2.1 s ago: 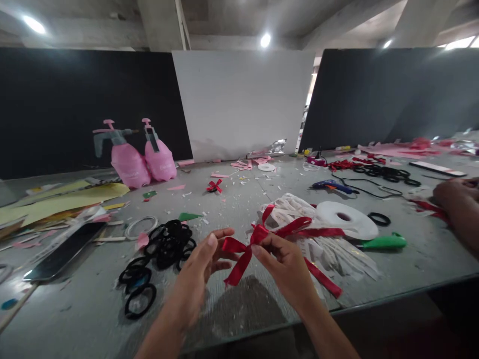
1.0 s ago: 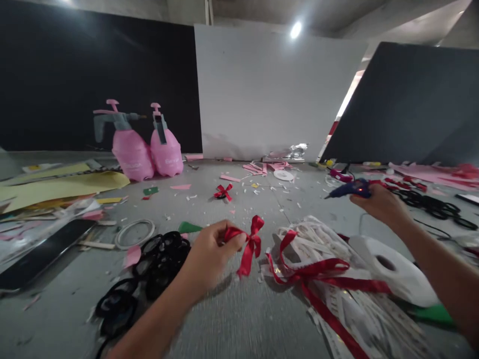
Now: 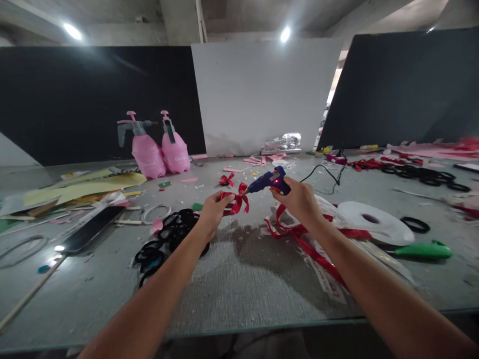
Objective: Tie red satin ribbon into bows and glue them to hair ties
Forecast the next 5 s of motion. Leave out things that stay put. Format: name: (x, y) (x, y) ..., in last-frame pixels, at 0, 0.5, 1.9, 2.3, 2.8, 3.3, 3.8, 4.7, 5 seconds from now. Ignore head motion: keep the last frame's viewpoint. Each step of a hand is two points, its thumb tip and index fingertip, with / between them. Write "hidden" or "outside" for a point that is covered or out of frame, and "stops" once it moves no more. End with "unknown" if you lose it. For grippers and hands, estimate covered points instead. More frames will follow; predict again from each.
red satin bow: (239, 198) (239, 199) (200, 170) (182, 166) (176, 169) (216, 191) (221, 195) (224, 190) (226, 191)
blue hot glue gun: (269, 181) (268, 180) (297, 184) stops
black hair tie: hidden hidden hidden hidden (192, 202) (234, 195) (230, 200) (226, 201) (228, 203)
left hand: (236, 194)/(235, 197) (236, 196)/(235, 198) (191, 174)/(192, 174) (171, 170)/(171, 170) (166, 172)/(167, 172) (213, 190)/(211, 193) (221, 193)/(218, 195) (224, 196)/(220, 194) (227, 199)/(222, 195)
right hand: (273, 189)/(280, 190) (272, 189)/(278, 189) (300, 184)/(309, 177) (200, 211)/(202, 211) (198, 209)/(193, 206) (234, 195)/(234, 192) (232, 194)/(235, 197) (230, 197)/(235, 191) (230, 198)/(230, 199)

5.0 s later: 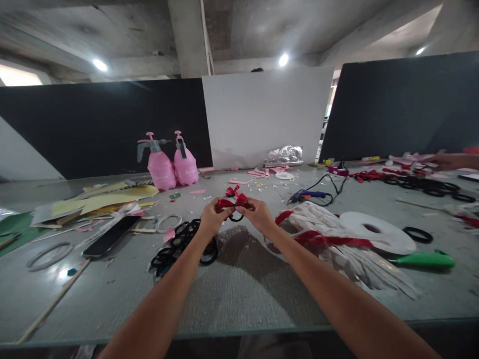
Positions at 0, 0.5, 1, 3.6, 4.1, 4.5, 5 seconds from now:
red satin bow: (234, 201) (235, 205) (235, 203) (246, 192) stops
red satin ribbon strip: (284, 217) (284, 217) (284, 217) (292, 240) (295, 232) (273, 215) (273, 206)
right hand: (238, 208)/(238, 209) (238, 209)/(241, 213) (240, 206)/(240, 205) (284, 222)/(283, 221) (276, 200)/(281, 209) (249, 188)/(258, 199) (259, 192)/(260, 200)

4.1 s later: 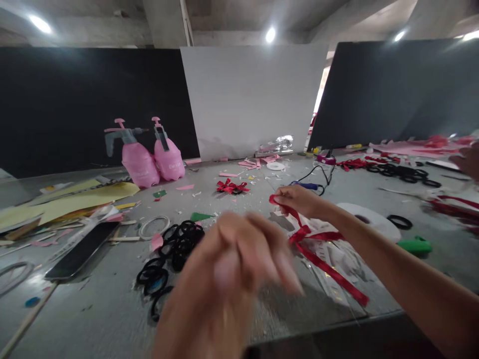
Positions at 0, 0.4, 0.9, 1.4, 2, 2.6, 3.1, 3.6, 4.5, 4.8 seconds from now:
red satin ribbon strip: (296, 234) (277, 222) (273, 207) (276, 217) (270, 216) (270, 218) (266, 203) (248, 215) (243, 217) (243, 217)
right hand: (275, 200)/(280, 209) (248, 191)/(257, 202) (257, 193)/(258, 200) (250, 199)/(254, 206) (253, 193)/(261, 199) (249, 195)/(256, 201) (257, 186)/(257, 194) (246, 202)/(241, 201) (246, 207)/(243, 209) (244, 207)/(242, 209)

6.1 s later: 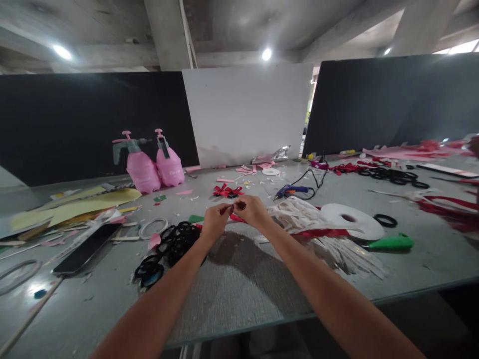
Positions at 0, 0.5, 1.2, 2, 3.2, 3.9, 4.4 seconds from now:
left hand: (232, 208)/(235, 207) (230, 207)/(234, 207) (231, 210)/(234, 210) (229, 206)/(232, 206) (225, 201)/(227, 201) (231, 207)/(231, 212) (224, 206)/(227, 205)

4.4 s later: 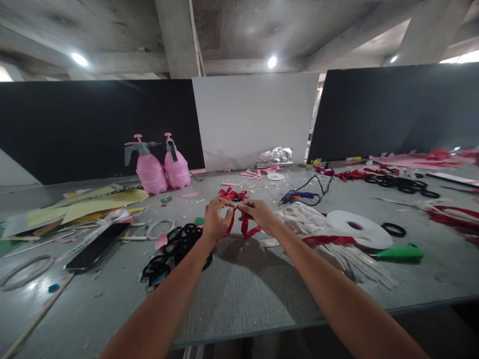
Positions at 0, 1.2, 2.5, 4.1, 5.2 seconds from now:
left hand: (231, 209)/(233, 208) (232, 213)/(236, 212) (234, 211)/(235, 211) (223, 207)/(224, 207) (232, 205)/(230, 206)

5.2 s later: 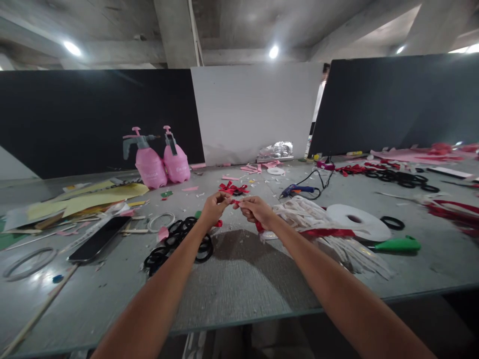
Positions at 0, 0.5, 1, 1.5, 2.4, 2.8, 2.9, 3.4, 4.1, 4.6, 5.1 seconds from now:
left hand: (233, 198)/(230, 200) (231, 201)/(228, 198) (230, 201)/(232, 200) (232, 201)/(232, 201) (233, 204)/(235, 203) (233, 205)/(236, 205) (233, 205)/(236, 206) (233, 201)/(232, 203) (232, 203)/(233, 207) stops

